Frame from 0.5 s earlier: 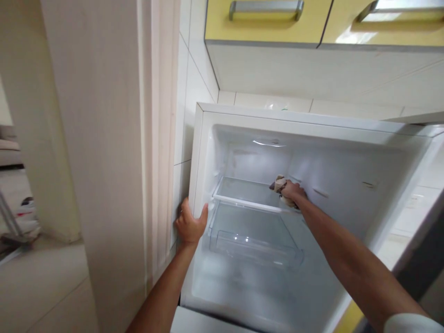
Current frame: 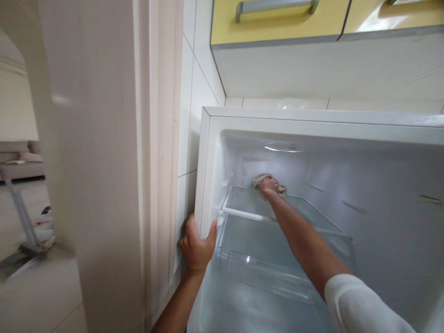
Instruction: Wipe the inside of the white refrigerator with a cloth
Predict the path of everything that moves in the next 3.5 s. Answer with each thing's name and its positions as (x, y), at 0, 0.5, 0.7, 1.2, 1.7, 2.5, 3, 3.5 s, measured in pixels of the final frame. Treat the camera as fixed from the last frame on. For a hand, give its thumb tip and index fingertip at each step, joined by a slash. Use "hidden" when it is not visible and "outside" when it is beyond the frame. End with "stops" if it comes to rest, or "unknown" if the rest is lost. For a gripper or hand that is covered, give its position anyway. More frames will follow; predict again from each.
beige patterned cloth: (267, 191) (240, 186) (238, 190) (240, 210) (358, 187) (311, 190) (312, 177) (314, 161)

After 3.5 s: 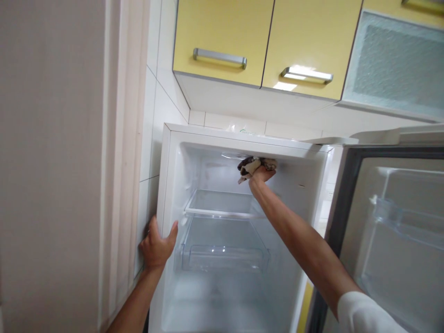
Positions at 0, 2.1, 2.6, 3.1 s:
beige patterned cloth: (255, 167) hidden (239, 247) outside
left hand: (175, 221)/(154, 217) (173, 223)/(155, 219) (174, 223)/(157, 220) (184, 273)/(175, 262)

